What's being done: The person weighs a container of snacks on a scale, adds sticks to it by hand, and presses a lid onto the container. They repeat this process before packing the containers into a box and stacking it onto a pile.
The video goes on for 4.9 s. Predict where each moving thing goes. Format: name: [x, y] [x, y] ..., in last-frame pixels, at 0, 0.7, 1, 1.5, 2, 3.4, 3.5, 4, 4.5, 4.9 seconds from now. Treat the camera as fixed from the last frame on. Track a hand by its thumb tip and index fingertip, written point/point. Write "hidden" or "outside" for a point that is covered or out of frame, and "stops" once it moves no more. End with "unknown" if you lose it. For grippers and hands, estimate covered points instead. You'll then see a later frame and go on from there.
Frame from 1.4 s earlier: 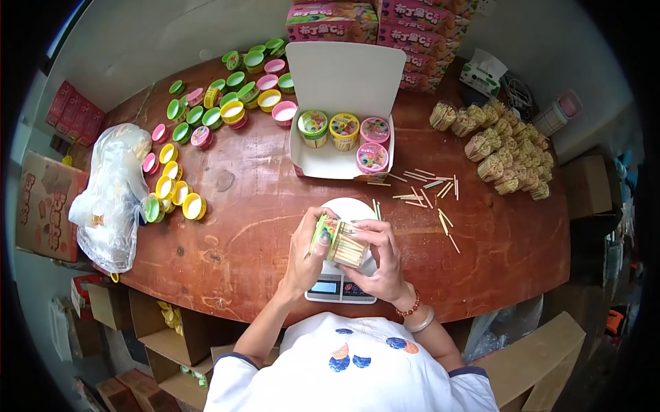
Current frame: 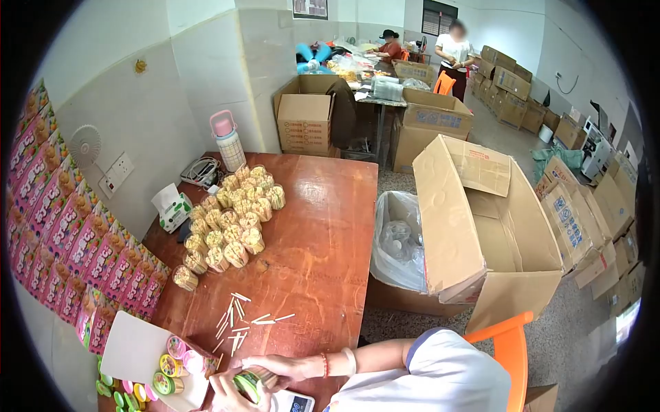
snack cup with green lid: [253, 384] [235, 393] [167, 382] [185, 393] [177, 397] stops
clear cup of snack sticks: [275, 197] [275, 197] [275, 197] [275, 197] [275, 197] [275, 197] [275, 197] [275, 197] [275, 197] [272, 387]
small bunch of yellowish snack sticks: [262, 320] [262, 320] [262, 320] [262, 320] [262, 320] [262, 320] [263, 319] [265, 321] [251, 363] outside
left hand: [214, 351]/[197, 344] [199, 321]/[178, 315] [199, 313]/[178, 306] [201, 305]/[179, 297] [182, 392]/[161, 392] outside outside outside [252, 369]/[244, 363] outside
right hand: [241, 352]/[249, 380] [250, 359]/[252, 375] [288, 293]/[282, 304] [298, 296]/[294, 309] [283, 217]/[291, 189] [268, 325]/[259, 310] [274, 321]/[270, 312] [274, 319]/[274, 316] [268, 366]/[261, 362] outside/[225, 398]

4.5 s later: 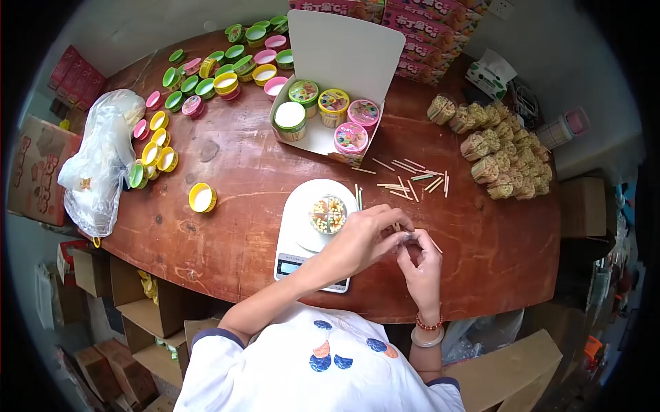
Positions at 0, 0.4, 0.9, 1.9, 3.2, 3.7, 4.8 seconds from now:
small bunch of yellowish snack sticks: [399, 230] [305, 203] [334, 206] [332, 211] hidden hidden hidden
single pink snack stick: [436, 246] [436, 246] [436, 246] [436, 246] [435, 244] [421, 233] hidden
few loose snack sticks: [393, 187] [393, 187] [393, 187] [393, 187] [400, 187] [404, 179] [329, 218]
left hand: [401, 240]/[407, 229] [292, 202]/[295, 189] [320, 209]/[327, 197] [321, 207]/[326, 198] [392, 186]/[395, 180] [395, 181]/[396, 176] [322, 225]/[325, 216]
right hand: [396, 249]/[399, 239] [316, 238]/[335, 200] [323, 229]/[351, 200] [320, 230]/[353, 205] [439, 255]/[446, 252] [435, 245]/[436, 241] [362, 212]/[367, 202]

